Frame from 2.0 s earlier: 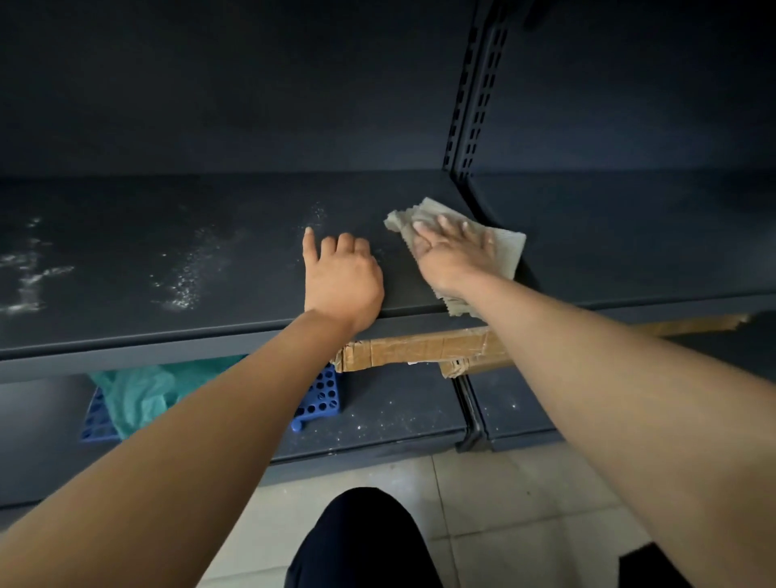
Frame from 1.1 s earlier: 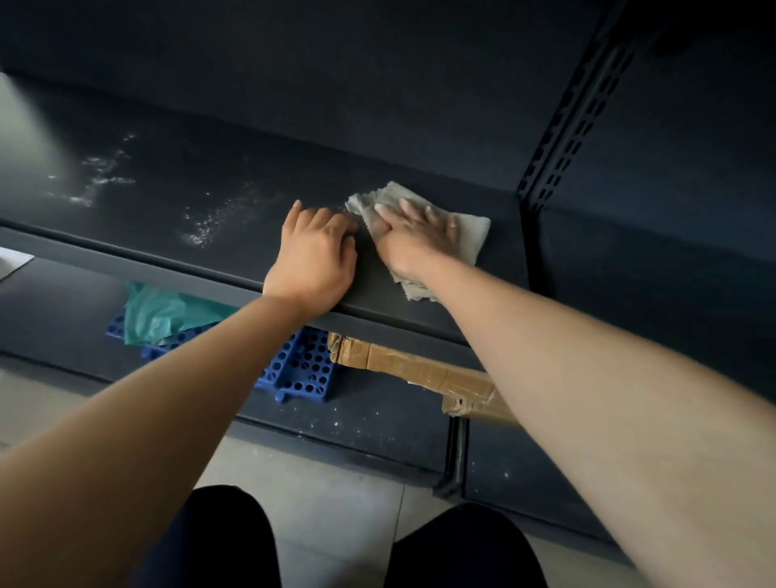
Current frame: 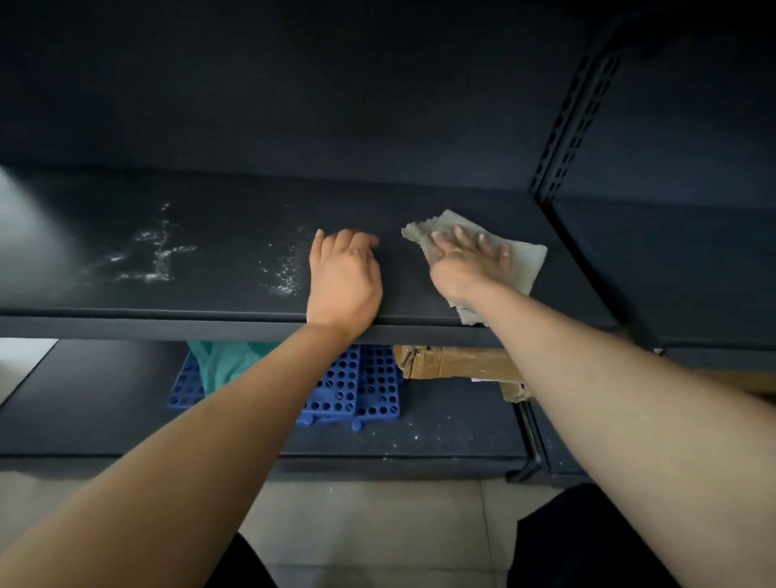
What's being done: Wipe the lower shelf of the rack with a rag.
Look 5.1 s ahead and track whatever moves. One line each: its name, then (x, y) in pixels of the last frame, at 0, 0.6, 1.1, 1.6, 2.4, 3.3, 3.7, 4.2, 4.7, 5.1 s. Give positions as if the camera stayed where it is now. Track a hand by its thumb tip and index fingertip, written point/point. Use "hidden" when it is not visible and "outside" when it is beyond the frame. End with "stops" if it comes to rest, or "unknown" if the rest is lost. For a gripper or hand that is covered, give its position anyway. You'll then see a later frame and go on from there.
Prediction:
beige cleaning rag: (475, 262) (363, 244) (317, 225) (356, 266) (295, 274) (277, 244) (260, 222) (237, 213) (173, 244) (226, 264)
left hand: (362, 253)/(372, 242) (254, 241)/(261, 237) (254, 241)/(256, 238) (231, 253)/(243, 247) (178, 247)/(197, 239) (171, 241)/(186, 235) (168, 239)/(177, 233) (159, 239)/(178, 233) (48, 240)/(87, 230) (65, 246)/(106, 239)
right hand: (443, 250)/(442, 228) (323, 228)/(330, 212) (278, 218)/(274, 203) (321, 260)/(316, 229) (249, 248)/(265, 232) (234, 234)/(240, 210) (220, 217)/(215, 195) (190, 208)/(191, 189) (115, 237)/(109, 226) (181, 248)/(197, 224)

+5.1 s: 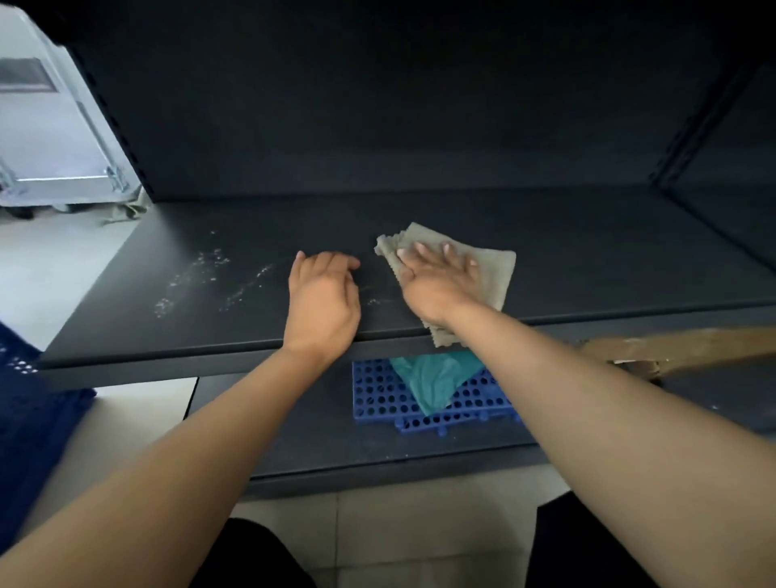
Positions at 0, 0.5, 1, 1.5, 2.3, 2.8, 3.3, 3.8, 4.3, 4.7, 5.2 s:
beige cleaning rag: (446, 278) (347, 288) (363, 280) (360, 264) (324, 251) (294, 260) (251, 240) (257, 283) (262, 290) (197, 273) (174, 273)
left hand: (343, 276)/(354, 266) (243, 282)/(258, 272) (265, 271)/(271, 262) (257, 272)/(259, 261) (215, 274)/(222, 263) (154, 280)/(164, 271) (139, 273)/(151, 265) (140, 279)/(153, 272) (96, 300)/(109, 287) (74, 303)/(92, 284) (62, 305)/(70, 278)
right hand: (411, 267)/(403, 243) (301, 275)/(300, 255) (318, 268)/(319, 248) (321, 260)/(319, 235) (288, 252)/(279, 222) (249, 252)/(248, 233) (208, 239)/(198, 222) (206, 280)/(188, 273) (213, 287)/(210, 259) (137, 272)/(137, 251) (109, 275)/(109, 258)

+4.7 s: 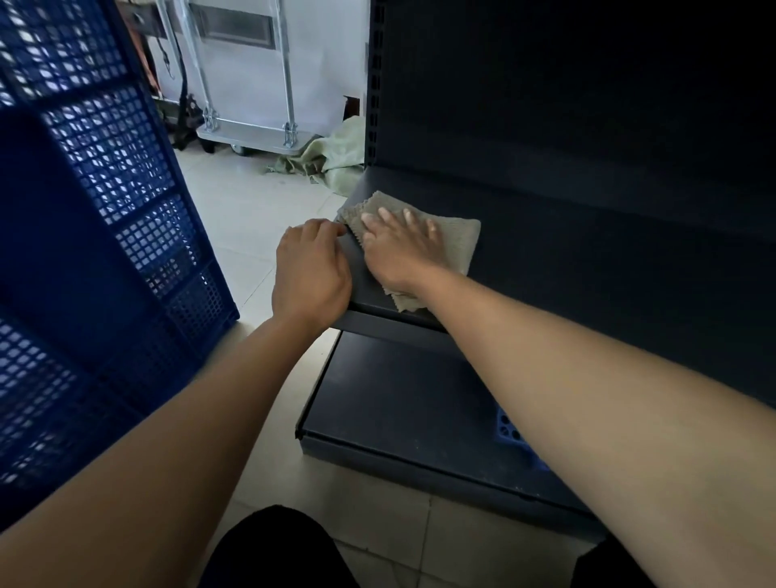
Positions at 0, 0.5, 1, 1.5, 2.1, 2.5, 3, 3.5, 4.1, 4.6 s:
beige cleaning rag: (415, 245) (396, 239) (373, 266) (379, 292) (444, 299) (408, 285) (454, 262) (646, 332) outside outside
left hand: (332, 245)/(337, 231) (326, 244)/(328, 220) (266, 277)/(274, 254) (404, 273)/(376, 243) (471, 290)/(451, 251) (463, 279)/(410, 238) (496, 261)/(461, 223) (714, 345)/(664, 286) outside outside
right hand: (371, 230)/(367, 209) (350, 226)/(343, 209) (323, 252)/(308, 238) (434, 239)/(424, 214) (517, 251)/(503, 226) (510, 263)/(508, 243) (562, 256)/(544, 218) (743, 286)/(721, 243) outside outside

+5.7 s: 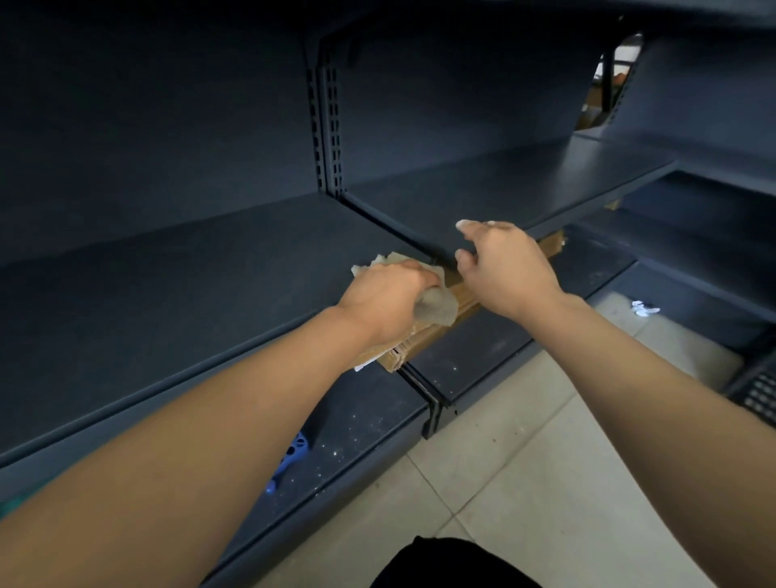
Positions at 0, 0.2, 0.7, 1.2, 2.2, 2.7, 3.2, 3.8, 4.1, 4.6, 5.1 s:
beige cleaning rag: (405, 295) (417, 287) (483, 247) outside hidden hidden hidden hidden hidden hidden outside
left hand: (397, 302)/(442, 277) (403, 292)/(449, 263) (465, 252)/(511, 213) outside unknown
right hand: (461, 245)/(460, 217) (467, 236)/(468, 213) (557, 210)/(554, 208) outside unknown

